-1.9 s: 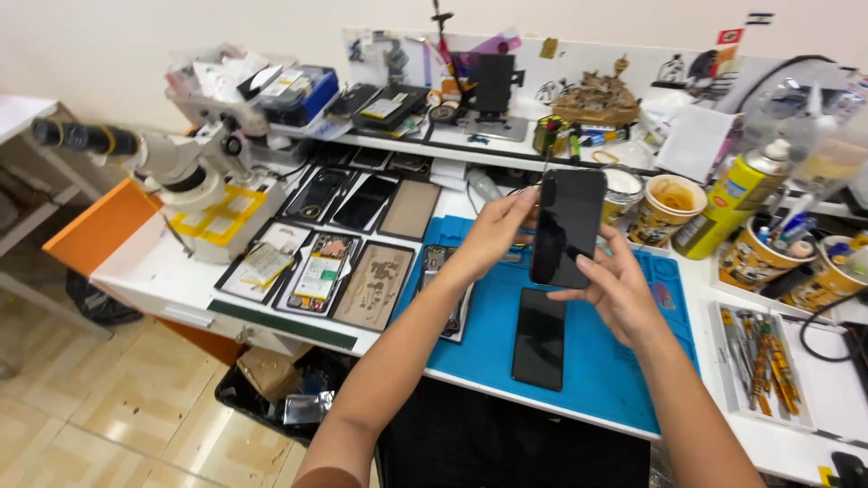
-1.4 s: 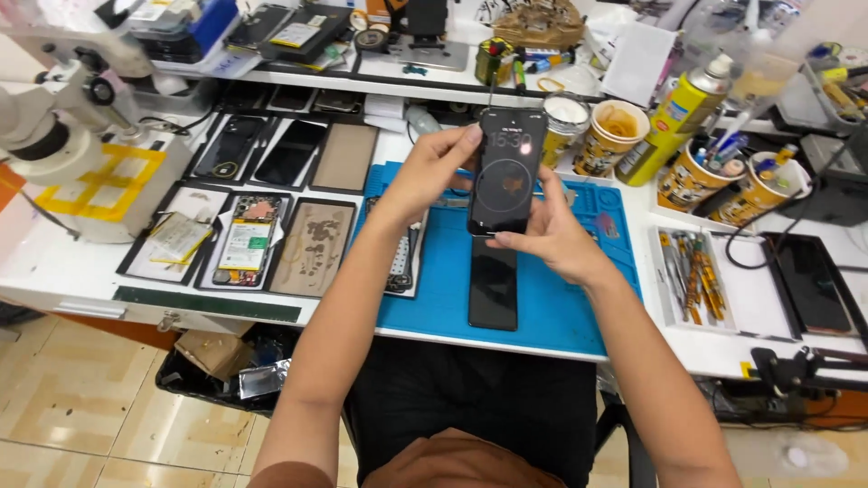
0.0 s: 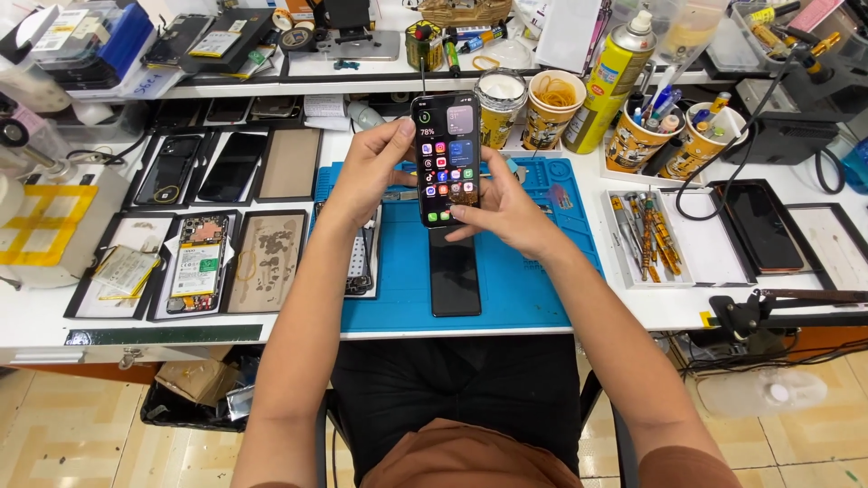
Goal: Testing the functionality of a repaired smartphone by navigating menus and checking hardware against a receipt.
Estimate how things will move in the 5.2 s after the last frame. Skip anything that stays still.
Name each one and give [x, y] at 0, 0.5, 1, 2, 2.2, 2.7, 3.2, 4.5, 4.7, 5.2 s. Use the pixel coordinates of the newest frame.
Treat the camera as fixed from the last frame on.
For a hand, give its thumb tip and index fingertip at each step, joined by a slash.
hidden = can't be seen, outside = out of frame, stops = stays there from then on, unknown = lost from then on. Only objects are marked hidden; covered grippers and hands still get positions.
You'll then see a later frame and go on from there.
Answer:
black iPhone: [448, 159] [446, 160] [443, 163] [422, 177] [419, 175] [427, 181] [431, 184] stops
left hand: [413, 119]/[435, 131] [413, 121]/[434, 131] [411, 127]/[414, 110] [371, 118]/[435, 97] [365, 118]/[431, 93] [380, 120]/[441, 106] [386, 123]/[448, 112] [386, 123]/[449, 109] [383, 124]/[448, 110] [391, 123]/[458, 106]
right hand: [452, 212]/[456, 148] [453, 208]/[455, 151] [453, 205]/[454, 153] [488, 168]/[470, 190] [488, 161]/[498, 151] [447, 203]/[467, 131] [449, 200]/[473, 128] [468, 190]/[469, 142] [463, 194]/[459, 154] [459, 197]/[447, 161]

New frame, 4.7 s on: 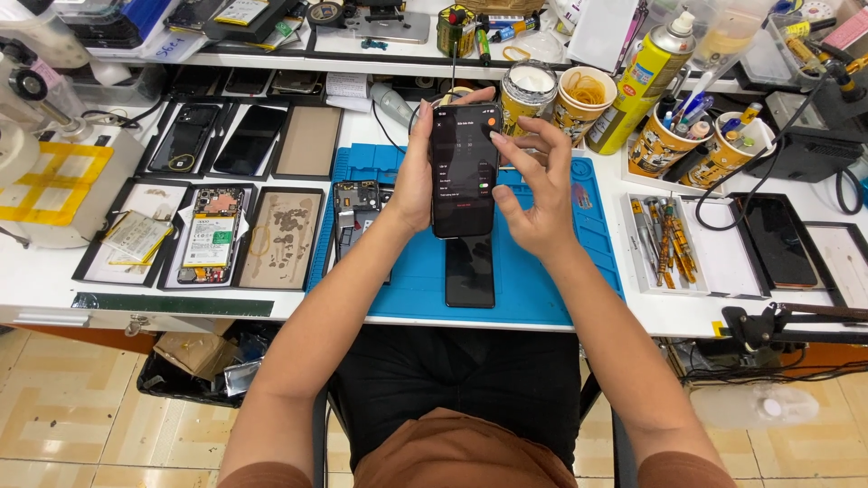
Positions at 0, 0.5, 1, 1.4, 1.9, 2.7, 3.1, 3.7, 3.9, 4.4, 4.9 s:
black iPhone: [465, 169] [468, 172] [471, 176] [471, 176] [471, 176] [471, 175] [473, 175] [470, 175] [468, 174] [442, 137] [388, 27]
left hand: [425, 102]/[491, 94] [433, 102]/[501, 90] [440, 104]/[505, 94] [438, 105]/[504, 97] [440, 102]/[504, 93] [439, 106]/[503, 97] [439, 103]/[505, 95] [437, 104]/[502, 95] [434, 104]/[500, 97] [389, 101]/[419, 57] [285, 63]/[300, 27]
right hand: [498, 181]/[497, 140] [493, 184]/[484, 146] [494, 181]/[486, 139] [498, 181]/[485, 143] [504, 178]/[487, 137] [498, 185]/[482, 141] [503, 178]/[489, 135] [517, 168]/[501, 127] [525, 172]/[521, 119] [424, 196]/[464, 112] [367, 91]/[410, 4]

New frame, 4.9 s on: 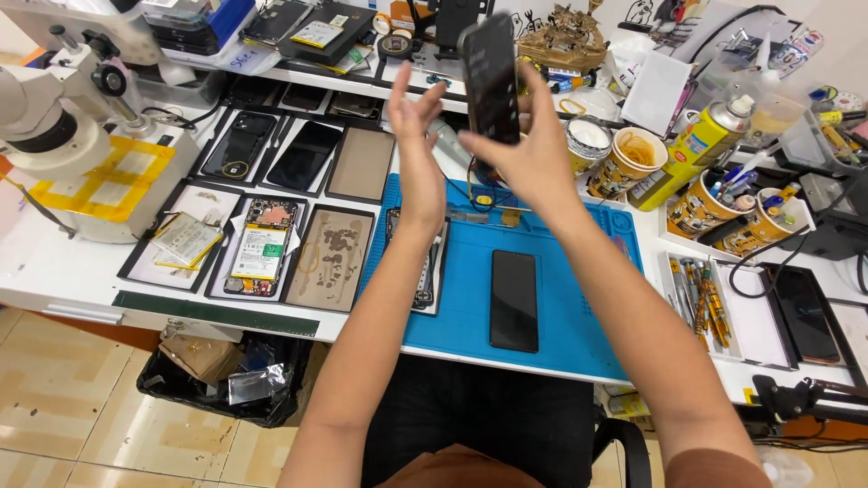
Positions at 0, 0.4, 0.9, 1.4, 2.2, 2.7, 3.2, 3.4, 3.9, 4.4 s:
black iPhone: [491, 81] outside [447, 13] hidden hidden hidden hidden hidden hidden hidden
black smartphone with clover wallpaper: [514, 301] [514, 301] [514, 301] [514, 301] [509, 297] [494, 290] [514, 291] [509, 294] stops
left hand: [402, 109]/[408, 71] [351, 121]/[348, 107] [385, 111]/[377, 104] [459, 159]/[452, 137] [562, 306]/[535, 254] [530, 289]/[516, 256] [559, 320]/[520, 242] [556, 328]/[525, 250] [553, 333]/[529, 258] [552, 333]/[529, 258]
right hand: [460, 138]/[513, 63] outside [423, 15]/outside [539, 84]/[557, 90] [581, 279]/[576, 255] [539, 276]/[531, 258] [550, 297]/[548, 275] [567, 300]/[554, 286] [550, 299]/[549, 290] [548, 298]/[547, 290]

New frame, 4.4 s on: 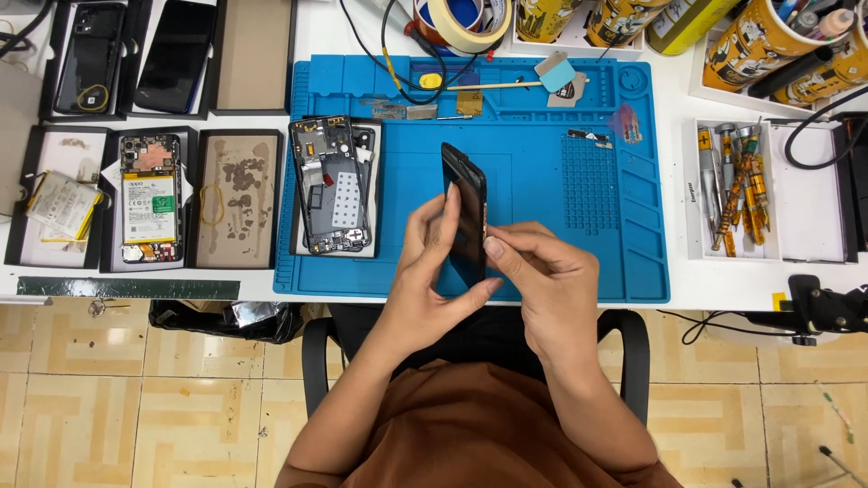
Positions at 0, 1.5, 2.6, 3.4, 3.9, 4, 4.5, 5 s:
black smartphone with clover wallpaper: [465, 217] [468, 215] [467, 216] [467, 217] [476, 214] stops
left hand: [498, 284]/[453, 189] [499, 284]/[458, 190] [497, 285]/[453, 193] [498, 286]/[457, 192] [504, 286]/[410, 178] [472, 262]/[414, 182] [444, 253]/[442, 196] [440, 235]/[444, 176]
right hand: [487, 242]/[489, 229] [488, 240]/[492, 229] [490, 241]/[491, 231] [491, 239]/[491, 230] [502, 241]/[501, 218] [506, 240]/[509, 209] [498, 246]/[505, 212] [523, 222]/[498, 194]

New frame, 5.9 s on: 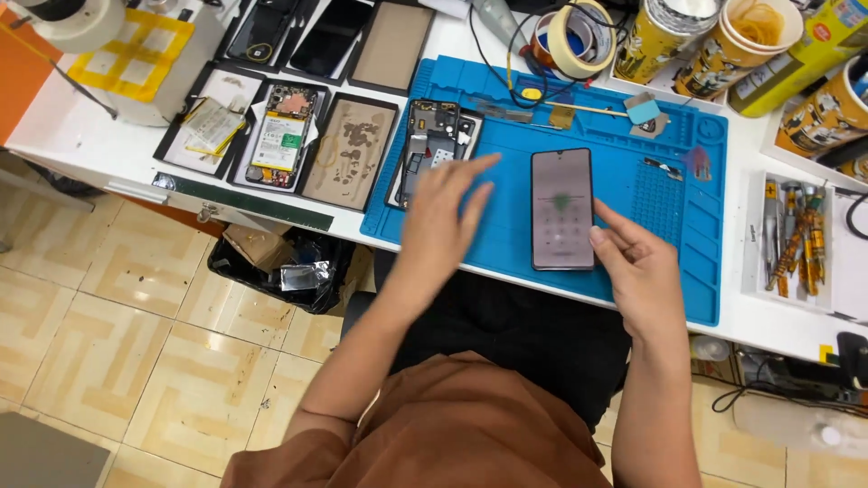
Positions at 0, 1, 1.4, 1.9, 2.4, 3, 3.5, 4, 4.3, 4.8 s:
white paper receipt: hidden [494, 124] [510, 115] [541, 288] [507, 313] [501, 359] [523, 338] [522, 319] [512, 318] [519, 308]
black phone inner frame: [430, 149] [451, 171] [438, 160] stops
small yellow rubber band: hidden hidden [513, 124] [546, 293] [504, 272] hidden hidden hidden hidden hidden
left hand: [486, 190]/[500, 160] [504, 128]/[499, 116] [501, 108]/[511, 88] [542, 292]/[534, 282] [495, 271]/[492, 275] [473, 19]/[468, 26] outside [524, 332]/[533, 299] [527, 336]/[506, 328] [491, 305]/[462, 295]
right hand: [596, 236]/[600, 198] [587, 239]/[598, 212] [581, 245]/[599, 224] [536, 305]/[547, 276] [502, 334]/[515, 288] [491, 378]/[492, 354] [514, 357]/[521, 330] [506, 328]/[522, 317] [537, 304]/[552, 300] [576, 297]/[591, 288]

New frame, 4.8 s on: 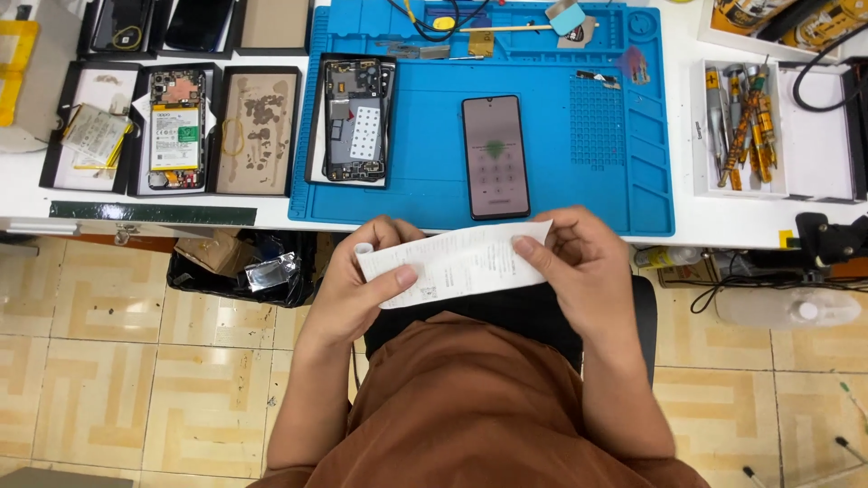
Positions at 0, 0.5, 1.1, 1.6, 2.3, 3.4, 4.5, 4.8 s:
white paper receipt: [457, 264] [453, 230] [435, 206] [432, 199] [431, 198] [430, 220] [427, 238] [426, 240]
left hand: [424, 269]/[392, 265] [453, 268]/[421, 230] [447, 242]/[410, 175] [444, 239]/[404, 175] [443, 239]/[401, 173] [443, 264]/[404, 196] [447, 289]/[390, 206] [447, 294]/[389, 209]
right hand: [517, 239]/[531, 227] [441, 174]/[431, 170] [434, 130]/[416, 97] [506, 147]/[504, 142] [518, 160]/[512, 161] [453, 233]/[447, 205] [448, 272]/[452, 200] [446, 274]/[450, 203]

